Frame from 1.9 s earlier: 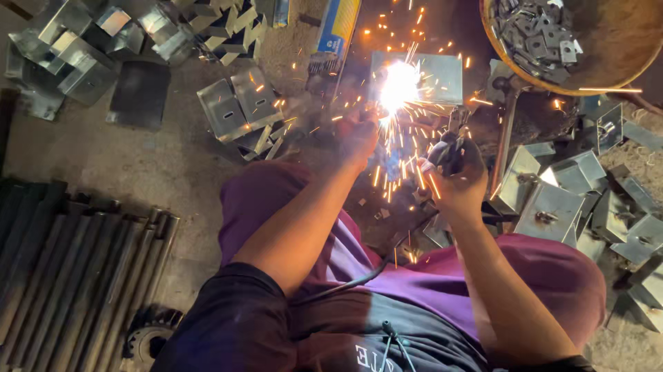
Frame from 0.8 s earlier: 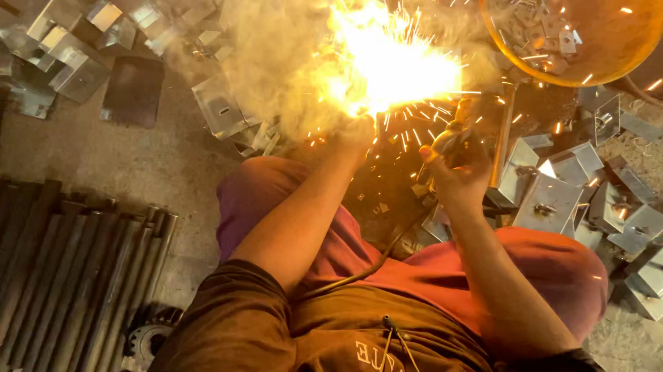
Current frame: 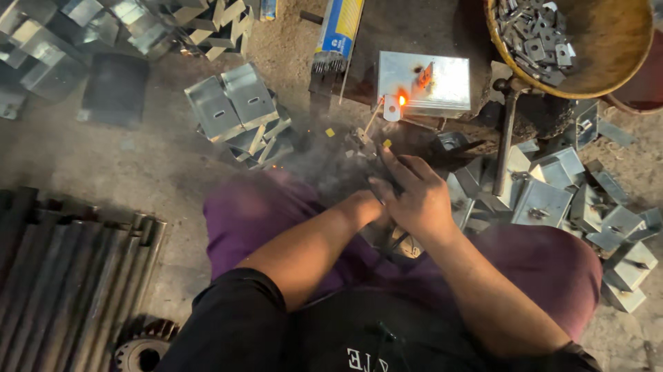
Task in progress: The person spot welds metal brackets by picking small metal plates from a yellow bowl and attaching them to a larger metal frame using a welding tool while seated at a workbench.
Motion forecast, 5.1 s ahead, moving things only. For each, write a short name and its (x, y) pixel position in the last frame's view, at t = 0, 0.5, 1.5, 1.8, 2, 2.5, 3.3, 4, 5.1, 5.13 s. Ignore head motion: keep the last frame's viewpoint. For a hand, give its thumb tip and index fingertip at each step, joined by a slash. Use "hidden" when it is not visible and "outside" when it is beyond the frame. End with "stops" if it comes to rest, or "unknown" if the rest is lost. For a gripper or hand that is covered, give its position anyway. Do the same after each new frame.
welding electrode holder: (379, 165) (371, 166) (375, 158) (384, 159) (387, 159) (498, 116) (592, 143) (562, 144) (508, 146) (507, 146)
galvanized metal box: (424, 83) (424, 83) (424, 83) (424, 83) (424, 83) (424, 83) (447, 96) (433, 79) stops
left hand: (408, 200)/(411, 200) (406, 198)/(406, 195) (401, 200)/(402, 194) (399, 202)/(400, 195) (396, 203)/(397, 197) (392, 205)/(390, 195) (405, 75)/(405, 73) (371, 112)/(378, 99) (398, 135)/(391, 133) (400, 134)/(391, 130)
right hand: (373, 182)/(384, 149) (371, 180)/(373, 153) (374, 175)/(377, 155) (379, 174)/(385, 145) (382, 172)/(388, 144) (502, 125)/(510, 109) (600, 131)/(596, 121) (565, 136)/(569, 126) (507, 139)/(519, 120) (505, 138)/(517, 119)

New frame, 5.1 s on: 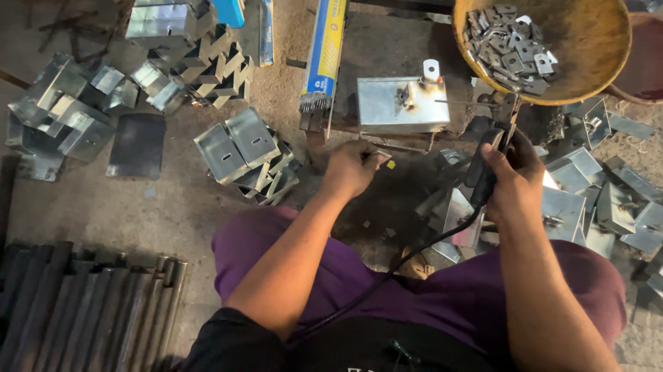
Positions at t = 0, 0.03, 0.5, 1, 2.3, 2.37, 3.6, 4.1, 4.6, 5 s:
welding electrode holder: (491, 157) (490, 157) (464, 154) (433, 158) (428, 156) (426, 160) (438, 166) (428, 155) (390, 177) (377, 187)
small metal plate with hole: (381, 157) (380, 157) (368, 129) (365, 124) hidden hidden hidden (358, 130) (369, 132) (369, 132)
left hand: (381, 159)/(374, 156) (381, 157)/(374, 154) (366, 132)/(373, 137) (367, 131)/(370, 137) (375, 138)/(373, 136) (376, 138)/(371, 135) (369, 137)/(374, 139) (370, 133)/(383, 142) (407, 183)/(407, 177) (408, 217)/(406, 210)
right hand: (487, 150)/(500, 128) (484, 150)/(498, 128) (446, 163)/(467, 132) (409, 172)/(440, 137) (422, 174)/(439, 145) (418, 173)/(434, 148) (415, 174)/(442, 144) (418, 177)/(443, 142) (388, 192)/(400, 164) (377, 191)/(381, 169)

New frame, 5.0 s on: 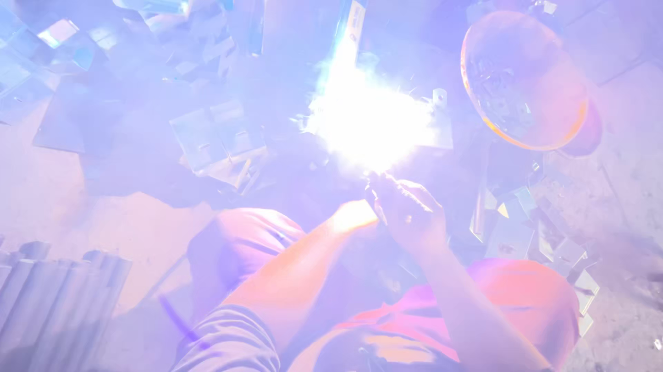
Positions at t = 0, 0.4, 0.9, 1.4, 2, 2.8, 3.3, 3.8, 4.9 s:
welding electrode holder: (381, 194) (382, 177) (379, 176) (376, 177) (385, 189) (407, 166) (412, 158) (414, 159) (502, 157)
left hand: (381, 227)/(377, 220) (382, 225)/(379, 220) (384, 227)/(383, 224) (387, 225)/(389, 224) (381, 228)/(384, 227) (374, 237)/(376, 224) (376, 231)/(375, 218) (374, 231)/(372, 219) (397, 208)/(397, 200)
right hand: (379, 199)/(388, 178) (385, 192)/(389, 173) (384, 190)/(386, 171) (377, 191)/(377, 171) (389, 194)/(390, 178) (410, 180)/(421, 159) (414, 174)/(423, 156) (412, 169)/(419, 151) (517, 148)/(505, 140)

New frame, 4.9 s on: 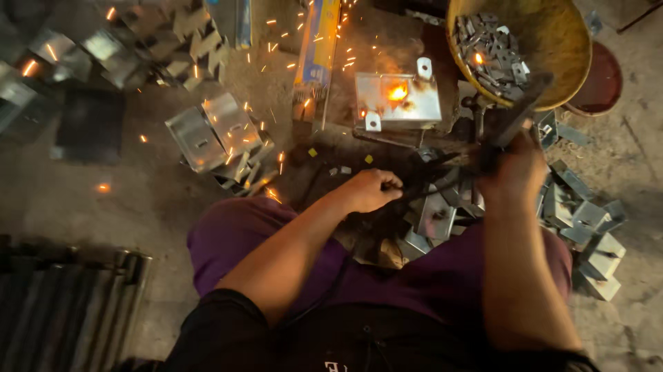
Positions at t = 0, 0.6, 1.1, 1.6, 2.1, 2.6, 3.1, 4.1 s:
welding electrode holder: (506, 129) (562, 291) (517, 329) (516, 345) hidden hidden hidden hidden
galvanized metal box: (397, 100) (406, 98) (468, 157) (522, 163) outside hidden hidden hidden
galvanized metal box: (521, 219) (521, 219) (521, 219) (521, 219) (521, 219) (521, 219) (495, 217) (530, 216)
small metal plate with hole: (424, 68) (447, 70) (537, 131) hidden hidden hidden hidden hidden
left hand: (401, 194)/(400, 185) (391, 117)/(391, 129) (443, 148)/(422, 151) (545, 138)/(528, 136) (569, 66)/(561, 46) (432, 122)/(424, 117) (445, 124)/(437, 118) (448, 107)/(441, 105)
right hand: (522, 118)/(507, 111) (591, 289)/(569, 280) (522, 319)/(503, 318) (525, 323)/(508, 324) (546, 340)/(536, 347) (570, 247)/(581, 240) (493, 220)/(493, 210) (544, 210)/(554, 199)

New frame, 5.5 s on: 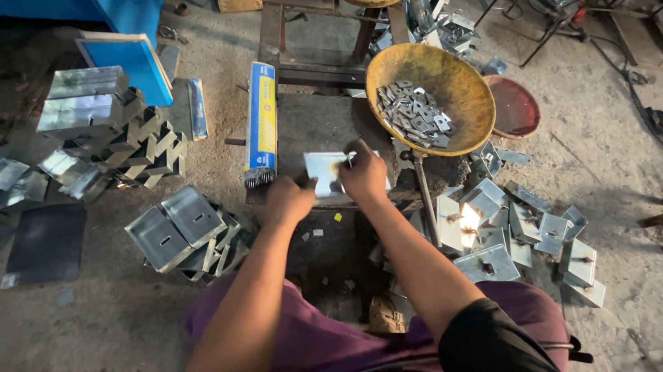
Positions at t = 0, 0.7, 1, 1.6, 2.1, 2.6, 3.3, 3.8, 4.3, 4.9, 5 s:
welding electrode holder: hidden hidden hidden hidden hidden hidden hidden hidden hidden (488, 176) (435, 192)
small metal plate with hole: hidden hidden hidden hidden hidden (393, 189) (376, 232) (363, 248) (360, 254) (317, 196) (312, 195)
left hand: (316, 177)/(296, 173) (306, 170)/(292, 163) (307, 175)/(295, 168) (300, 161)/(285, 157) (300, 161)/(287, 158) (366, 186)/(363, 175) (379, 237)/(372, 229) (365, 251)/(359, 244) (369, 248)/(358, 242) (315, 202)/(317, 201) (311, 201)/(312, 199)
right hand: (343, 162)/(348, 151) (330, 161)/(336, 152) (373, 139)/(377, 138) (432, 121)/(411, 103) (435, 121)/(421, 114) (413, 188)/(398, 185) (447, 237)/(456, 205) (538, 329)/(549, 343) (582, 310)/(571, 312) (530, 189)/(505, 176) (476, 195)/(445, 181)

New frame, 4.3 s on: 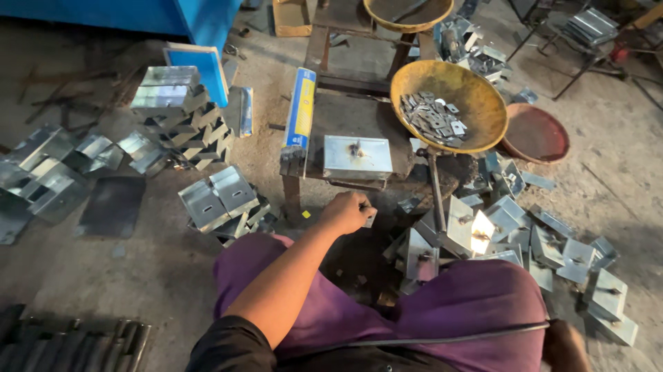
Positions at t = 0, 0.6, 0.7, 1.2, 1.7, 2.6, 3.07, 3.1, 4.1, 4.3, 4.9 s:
welding electrode holder: hidden (480, 145) (431, 156) (392, 181) (367, 187) (365, 187) (361, 188) (361, 188) (361, 186) (361, 186) (374, 175)
small metal plate with hole: (368, 218) (332, 169) (327, 168) (323, 166) (324, 166) (320, 165) (318, 164) (318, 163) hidden hidden (323, 167)
left hand: (376, 212)/(367, 208) (332, 175)/(334, 175) (328, 174)/(330, 174) (327, 171)/(331, 179) (326, 173)/(330, 183) (326, 174)/(330, 185) (323, 172)/(328, 182) (323, 172)/(328, 183) (325, 176)/(327, 179) (326, 174)/(326, 181) (327, 172)/(329, 186)
right hand: (587, 290)/(579, 296) (516, 153)/(495, 144) (464, 156)/(440, 147) (378, 197)/(393, 171) (350, 206)/(373, 178) (347, 206)/(360, 181) (346, 205)/(359, 179) (346, 205)/(359, 178) (346, 204)/(357, 180) (344, 203)/(355, 179) (359, 188)/(370, 167)

